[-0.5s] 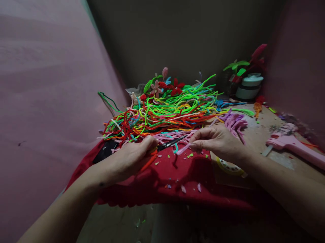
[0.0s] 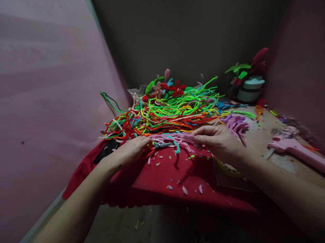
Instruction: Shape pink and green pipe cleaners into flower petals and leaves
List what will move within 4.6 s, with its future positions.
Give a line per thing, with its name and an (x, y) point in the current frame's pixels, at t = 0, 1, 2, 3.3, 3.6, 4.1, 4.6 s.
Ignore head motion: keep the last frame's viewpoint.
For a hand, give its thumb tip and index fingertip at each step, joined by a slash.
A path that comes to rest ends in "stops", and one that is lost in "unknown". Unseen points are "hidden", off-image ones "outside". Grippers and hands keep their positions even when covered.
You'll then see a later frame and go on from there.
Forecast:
pink pipe cleaner petal: (188, 138) (191, 134) (200, 127) (198, 129) (196, 130) (194, 132) (197, 131)
left hand: (152, 150)/(150, 150) (196, 128)/(194, 134) (200, 142)/(207, 142) (199, 142)/(202, 139) (198, 138)/(191, 126) (199, 138)/(192, 138) (200, 142)/(193, 139)
right hand: (194, 139)/(192, 139) (194, 138)/(194, 140) (200, 129)/(202, 132) (197, 133)/(198, 137) (197, 133)/(196, 136) (195, 139)/(195, 143) (196, 134)/(199, 136)

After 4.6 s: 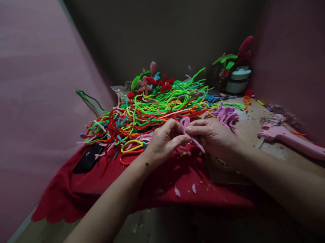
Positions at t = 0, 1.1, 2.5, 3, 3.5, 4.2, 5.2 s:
left hand: (190, 138)/(182, 135) (191, 132)/(186, 134) (185, 131)/(185, 132) (184, 131)/(184, 130) (186, 133)/(187, 133) (180, 135)/(177, 125) (186, 135)/(184, 140)
right hand: (185, 130)/(188, 132) (188, 129)/(190, 132) (186, 129)/(188, 129) (184, 131)/(186, 134) (185, 128)/(185, 125) (184, 129)/(188, 124) (187, 122)/(187, 130)

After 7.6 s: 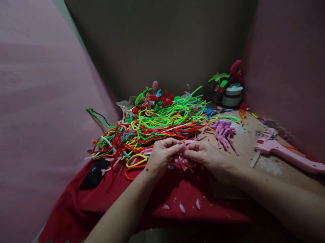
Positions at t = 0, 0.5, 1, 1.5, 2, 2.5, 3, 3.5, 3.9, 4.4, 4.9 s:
pink pipe cleaner petal: (183, 149) (184, 150) (183, 149) (181, 145) (187, 140) (194, 132) (193, 136) (188, 138) (186, 140) (185, 145) (183, 152)
left hand: (185, 145)/(183, 148) (185, 145)/(185, 150) (183, 142)/(182, 148) (186, 144)/(184, 147) (182, 149)/(182, 150) (190, 145)/(190, 146) (197, 153)/(193, 158) (185, 142)/(183, 146) (186, 144)/(185, 143) (187, 145)/(187, 141) (186, 147)/(184, 149)
right hand: (182, 155)/(185, 164) (183, 156)/(186, 163) (182, 156)/(184, 161) (183, 153)/(184, 155) (186, 147)/(190, 150) (188, 140)/(189, 140) (188, 141)/(189, 143) (186, 144)/(188, 148) (184, 146)/(189, 151) (184, 154)/(187, 159) (184, 161)/(190, 166)

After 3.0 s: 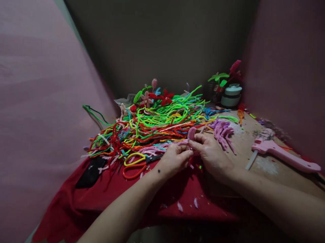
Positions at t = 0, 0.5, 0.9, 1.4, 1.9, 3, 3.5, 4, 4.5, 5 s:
pink pipe cleaner petal: (191, 136) (187, 137) (185, 139) (183, 144) (182, 152) (190, 137) (191, 139) (190, 141) (187, 143) (185, 143)
left hand: (195, 152)/(191, 158) (184, 141)/(182, 145) (185, 144)/(183, 143) (185, 145)/(185, 141) (184, 146)/(183, 149) (177, 140)/(178, 141) (190, 147)/(185, 148) (188, 144)/(185, 145) (189, 146)/(184, 148) (185, 147)/(181, 147)
right hand: (187, 141)/(188, 142) (185, 143)/(187, 147) (183, 145)/(187, 151) (182, 154)/(185, 158) (183, 161)/(188, 166) (186, 143)/(191, 149) (187, 144)/(189, 147) (186, 146)/(192, 153) (187, 139)/(194, 154) (184, 144)/(188, 153)

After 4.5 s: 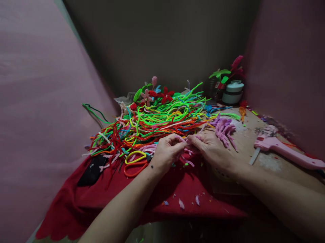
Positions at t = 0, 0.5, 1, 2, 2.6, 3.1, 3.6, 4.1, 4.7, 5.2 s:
pink pipe cleaner petal: (188, 140) (186, 140) (188, 141) (188, 142) (194, 143) (186, 139) (180, 130) (217, 124) (218, 120) (215, 121)
left hand: (190, 144)/(185, 145) (186, 144)/(182, 145) (187, 153)/(192, 152) (181, 145)/(184, 144) (184, 145)/(192, 166) (182, 145)/(183, 149) (175, 137)/(174, 141) (222, 131)/(217, 134) (218, 131)/(217, 133) (225, 128)/(214, 136)
right hand: (188, 137)/(195, 151) (185, 141)/(190, 151) (187, 146)/(192, 150) (188, 142)/(194, 147) (189, 148)/(192, 152) (189, 141)/(188, 144) (191, 134)/(191, 138) (183, 170)/(186, 171) (184, 167)/(183, 169) (184, 166)/(181, 169)

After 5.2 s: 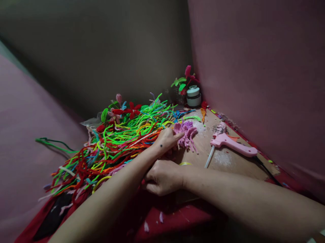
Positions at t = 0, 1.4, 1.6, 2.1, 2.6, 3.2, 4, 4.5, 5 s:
long pink pipe cleaner: hidden hidden hidden hidden hidden (136, 164) (152, 159) (153, 162) (155, 141)
left hand: (185, 135)/(179, 145) (182, 142)/(178, 143) (181, 142)/(178, 143) (180, 142)/(178, 144) (147, 145)/(151, 145) (127, 166)/(131, 164) (122, 156)/(125, 156) (127, 158)/(131, 157) (129, 169)/(135, 167)
right hand: (147, 186)/(148, 188) (146, 187)/(147, 186) (146, 186)/(148, 186) (147, 186)/(149, 187) (144, 179)/(153, 184) (146, 154)/(156, 161) (143, 157)/(142, 148) (139, 165)/(135, 163) (162, 121)/(153, 132)

